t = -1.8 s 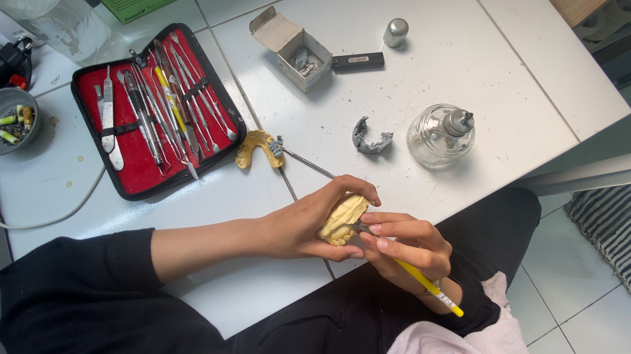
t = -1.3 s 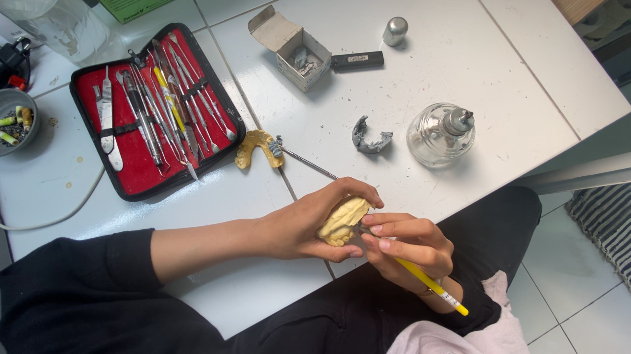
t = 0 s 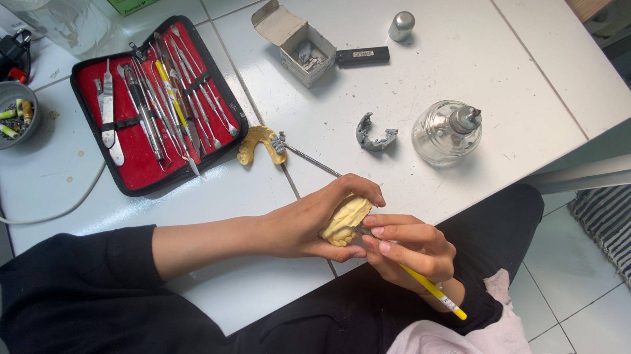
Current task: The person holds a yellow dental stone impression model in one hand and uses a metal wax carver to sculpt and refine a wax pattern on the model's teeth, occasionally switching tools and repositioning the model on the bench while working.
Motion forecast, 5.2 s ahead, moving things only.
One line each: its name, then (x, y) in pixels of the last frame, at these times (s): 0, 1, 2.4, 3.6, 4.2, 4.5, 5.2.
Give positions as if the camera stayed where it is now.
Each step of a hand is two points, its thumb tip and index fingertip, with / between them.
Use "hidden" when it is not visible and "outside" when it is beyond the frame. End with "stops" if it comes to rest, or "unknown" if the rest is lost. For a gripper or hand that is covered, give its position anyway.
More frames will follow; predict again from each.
yellow dental stone model: (345, 219) (346, 219) (339, 203) (347, 216) stops
yellow-handled wax carver: (411, 271) (414, 269) (407, 270) (400, 268) stops
left hand: (358, 258)/(377, 198) (358, 257)/(377, 199) (361, 238)/(344, 174) (354, 249)/(366, 191) (355, 250)/(365, 194) (352, 247)/(366, 191) (349, 247)/(366, 192)
right hand: (363, 243)/(383, 246) (365, 241)/(384, 243) (390, 261)/(374, 235) (372, 243)/(392, 242) (372, 240)/(390, 241) stops

